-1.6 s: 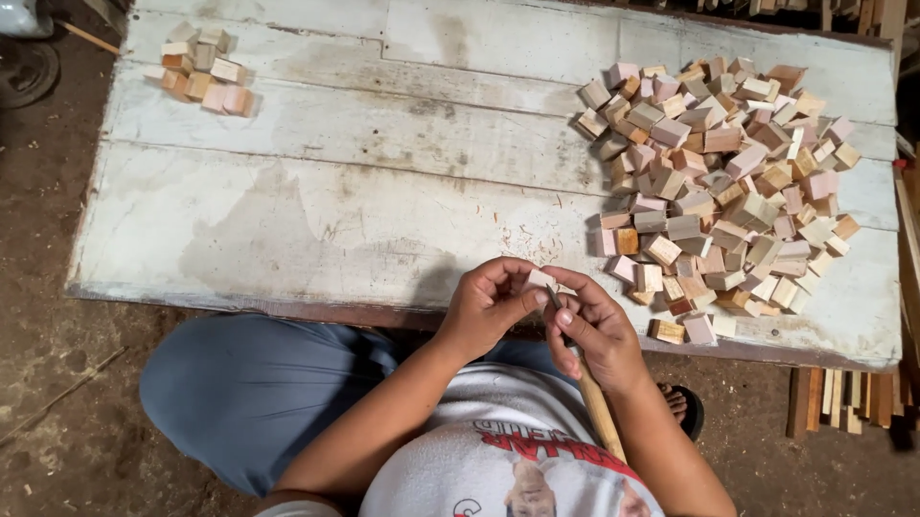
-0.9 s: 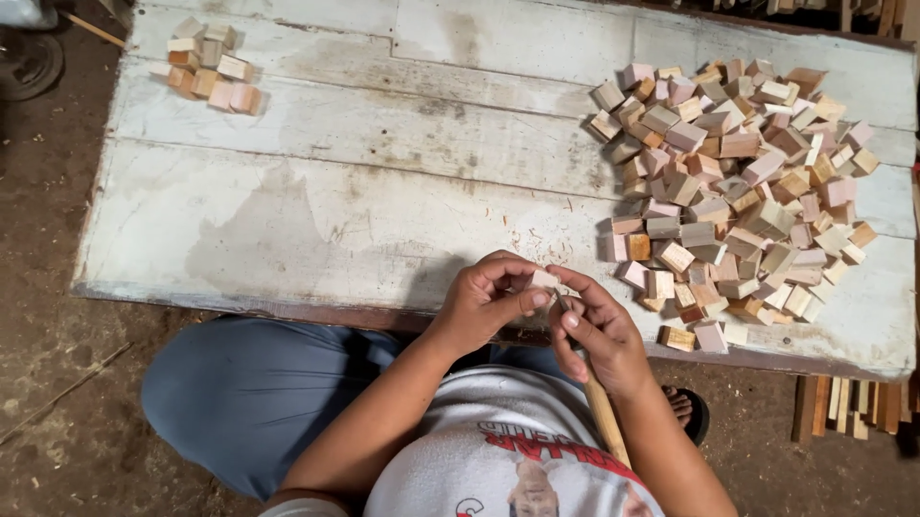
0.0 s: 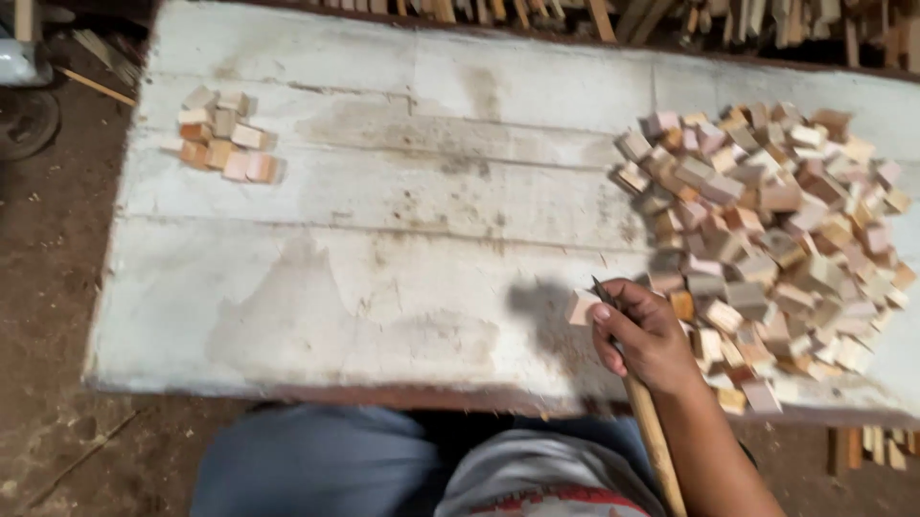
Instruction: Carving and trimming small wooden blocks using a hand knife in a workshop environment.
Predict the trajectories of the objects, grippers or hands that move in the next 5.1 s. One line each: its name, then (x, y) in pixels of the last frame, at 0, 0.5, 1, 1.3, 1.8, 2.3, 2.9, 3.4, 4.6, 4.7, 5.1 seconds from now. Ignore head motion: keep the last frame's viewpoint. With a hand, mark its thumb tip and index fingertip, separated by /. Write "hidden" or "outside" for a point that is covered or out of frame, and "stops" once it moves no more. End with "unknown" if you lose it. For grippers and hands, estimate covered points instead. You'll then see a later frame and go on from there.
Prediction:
carving knife with long wooden handle: (641, 402) (603, 308) (650, 400) (660, 411) (653, 443) (641, 452) (635, 457) stops
small pale wooden block: (582, 307) (546, 238) (600, 300) (606, 314) (568, 339) (566, 355) (557, 341) (560, 353) (551, 354) (552, 359) (547, 342)
right hand: (598, 306)/(595, 308) (558, 237)/(548, 242) (618, 308)/(611, 296) (622, 314)/(615, 305) (615, 356)/(595, 329) (595, 370)/(579, 345) (590, 383)/(573, 331) (587, 383)/(570, 342) (578, 368)/(560, 343) (583, 361)/(565, 334) (587, 367)/(569, 326)

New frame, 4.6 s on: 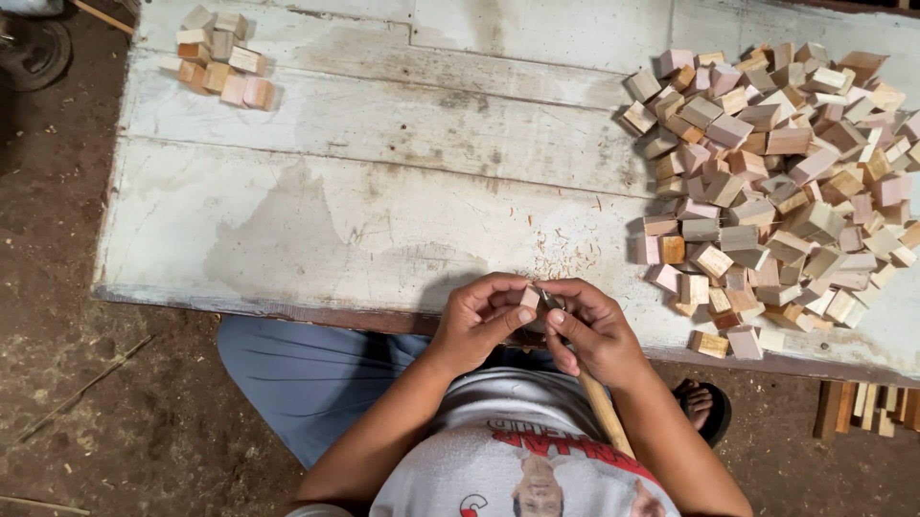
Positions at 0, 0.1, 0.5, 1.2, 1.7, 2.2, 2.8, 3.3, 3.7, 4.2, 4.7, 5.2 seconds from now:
carving knife with long wooden handle: (595, 393) (598, 392) (600, 393) (597, 396) (610, 391) (606, 389) (603, 370) (556, 331) (404, 206) (527, 284) (684, 432) (676, 437)
small pale wooden block: (530, 299) (530, 303) (527, 287) (526, 291) (535, 291) (538, 302) (520, 286) (282, 94) (265, 96) stops
small pink wooden block: (647, 250) (647, 250) (647, 250) (647, 250) (647, 250) (647, 250) (647, 250) (647, 250) (647, 250) (647, 250) (647, 250) (620, 238)
left hand: (528, 312)/(528, 280) (530, 314)/(534, 283) (528, 293)/(534, 266) (530, 300)/(526, 283) (541, 301)/(537, 277) (537, 310)/(536, 284) (517, 292)/(511, 265) (279, 99)/(272, 97) (272, 107)/(261, 103) (277, 113)/(237, 104) (609, 265)/(614, 230) (610, 254)/(618, 222)
right hand: (556, 314)/(540, 288) (562, 308)/(546, 281) (563, 311)/(549, 271) (555, 319)/(540, 289) (574, 311)/(559, 275) (572, 302)/(555, 279) (573, 286)/(563, 250) (494, 230)/(482, 202) (299, 97)/(297, 83) (441, 164)/(430, 134) (688, 341)/(670, 317) (675, 353)/(660, 323)

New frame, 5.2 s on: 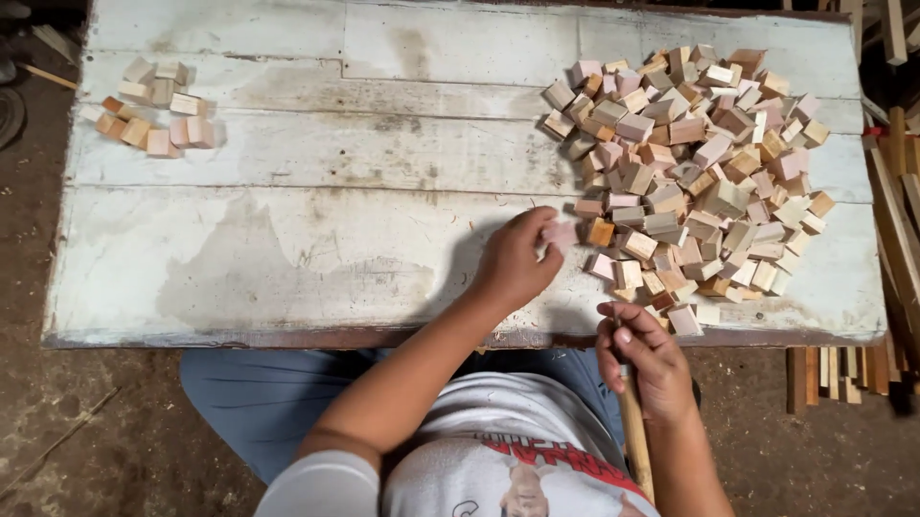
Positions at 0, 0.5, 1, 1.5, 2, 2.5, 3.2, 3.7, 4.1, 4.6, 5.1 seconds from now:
carving knife with long wooden handle: (632, 416) (561, 398) (559, 400) (575, 402) (566, 398) (557, 407) (559, 410) (561, 407) (563, 403) (571, 402) (589, 391)
small pink wooden block: (559, 234) (496, 293) (484, 304) (491, 307) (487, 302) (487, 302) (490, 305) (491, 306) (489, 312) (504, 315) (526, 294)
left hand: (552, 250)/(555, 219) (497, 309)/(490, 293) (496, 316)/(480, 309) (501, 315)/(482, 309) (497, 316)/(480, 311) (500, 313)/(487, 292) (502, 318)/(488, 297) (505, 323)/(494, 300) (503, 325)/(494, 303) (494, 358)/(498, 326) (474, 385)/(469, 378)
right hand: (621, 335)/(606, 309) (516, 322)/(504, 282) (514, 320)/(499, 293) (533, 316)/(520, 281) (528, 312)/(512, 287) (512, 333)/(495, 293) (514, 339)/(500, 301) (520, 332)/(503, 301) (526, 323)/(508, 298) (517, 320)/(511, 314) (538, 304)/(534, 298)

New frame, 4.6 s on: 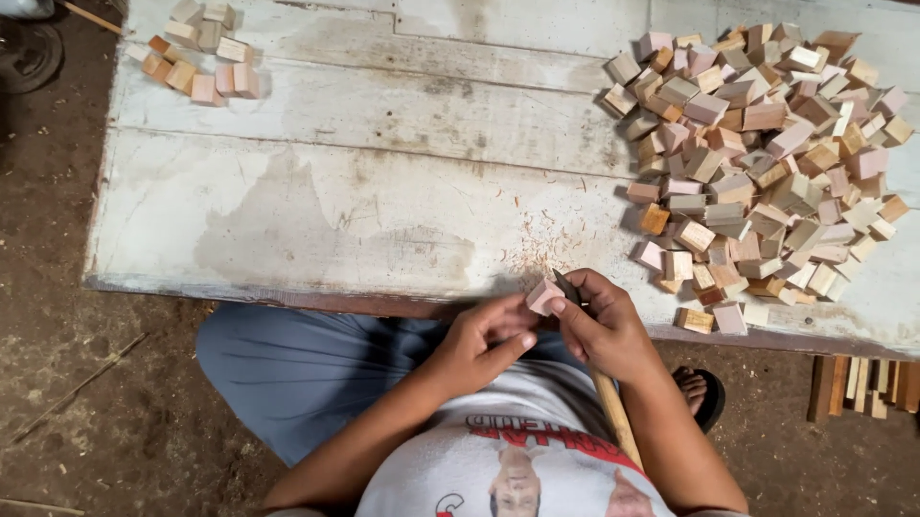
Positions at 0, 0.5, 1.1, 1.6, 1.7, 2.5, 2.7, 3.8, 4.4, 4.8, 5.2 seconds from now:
carving knife with long wooden handle: (607, 391) (626, 381) (633, 393) (600, 383) (595, 383) (590, 377) (601, 368) (572, 378) (570, 380) (567, 388) (569, 389)
small pink wooden block: (543, 296) (568, 277) (577, 295) (541, 282) (535, 282) (523, 265) (532, 264) (507, 275) (494, 269) (502, 278) (504, 281)
left hand: (530, 339)/(536, 307) (497, 364)/(491, 357) (517, 376)/(511, 375) (537, 349)/(515, 336) (536, 315)/(519, 288) (534, 274)/(522, 241) (539, 283)/(533, 248) (510, 287)/(507, 254) (503, 277)/(508, 249) (511, 293)/(500, 272) (516, 299)/(504, 277)
right hand: (557, 302)/(550, 296) (580, 288)/(576, 282) (589, 297)/(583, 289) (552, 288)/(551, 283) (545, 290)/(541, 283) (555, 284)/(541, 260) (572, 276)/(560, 244) (532, 294)/(519, 263) (542, 297)/(526, 258) (527, 312)/(514, 273) (529, 312)/(514, 278)

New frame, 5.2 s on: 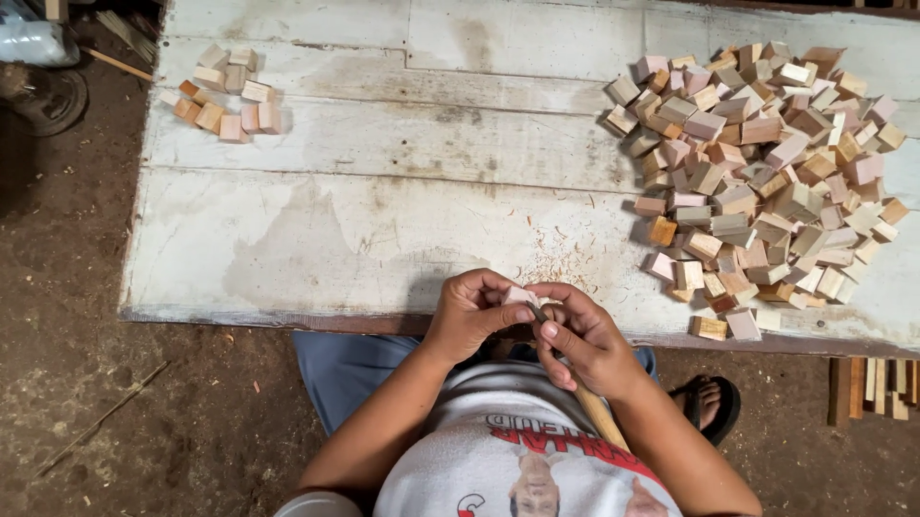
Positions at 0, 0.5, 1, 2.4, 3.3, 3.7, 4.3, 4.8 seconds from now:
small pink wooden block: (519, 297) (517, 299) (518, 290) (524, 277) (520, 283) (513, 288) stops
left hand: (532, 314)/(519, 294) (527, 317)/(518, 291) (525, 309)/(516, 283) (521, 300)/(523, 263) (520, 304)/(515, 270) (522, 298)/(520, 273) (517, 301)/(511, 287) (512, 298)/(511, 286)
right hand: (547, 327)/(530, 294) (550, 319)/(532, 295) (542, 321)/(525, 284) (541, 312)/(533, 271) (559, 294)/(544, 265) (544, 316)/(530, 272) (539, 324)/(524, 289) (541, 319)/(526, 286)

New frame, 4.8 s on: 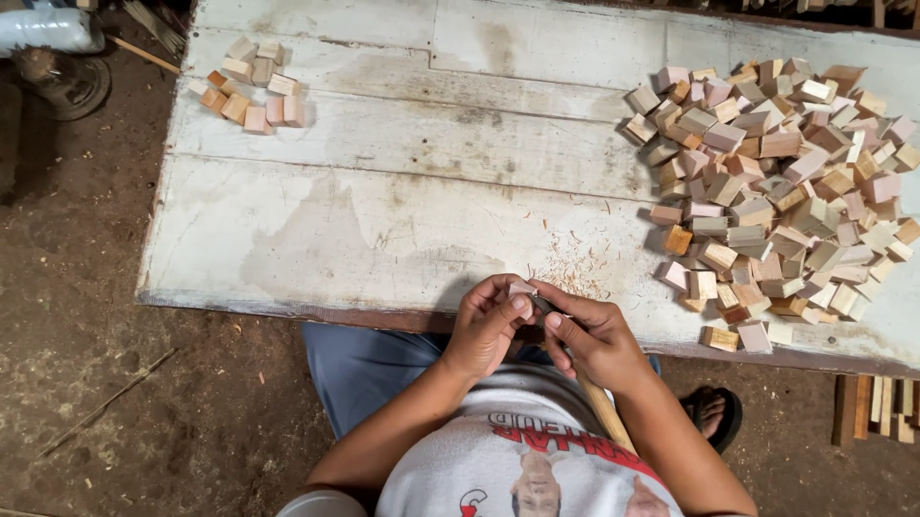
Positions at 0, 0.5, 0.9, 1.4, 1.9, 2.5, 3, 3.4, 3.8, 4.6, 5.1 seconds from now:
carving knife with long wooden handle: (597, 395) (597, 393) (593, 392) (609, 389) (598, 390) (588, 393) (594, 386) (593, 378) (592, 378) (585, 376) (585, 375)
small pink wooden block: (522, 290) (519, 290) (524, 297) (532, 299) (532, 278) (528, 287) (529, 275) (523, 260) (519, 269) stops
left hand: (525, 299)/(524, 287) (524, 300)/(519, 279) (531, 302)/(527, 283) (534, 302)/(534, 282) (531, 292)/(527, 270) (528, 300)/(525, 273) (534, 286)/(534, 262) (528, 273)/(523, 253) (525, 279)/(522, 265) (517, 291)/(512, 267) (526, 290)/(524, 261)
right hand: (554, 320)/(541, 287) (558, 320)/(543, 275) (554, 315)/(538, 289) (572, 303)/(559, 280) (559, 314)/(545, 268) (548, 320)/(534, 279) (554, 301)/(542, 267) (546, 292)/(531, 252) (548, 295)/(530, 265) (543, 290)/(527, 267) (543, 289)/(529, 263)

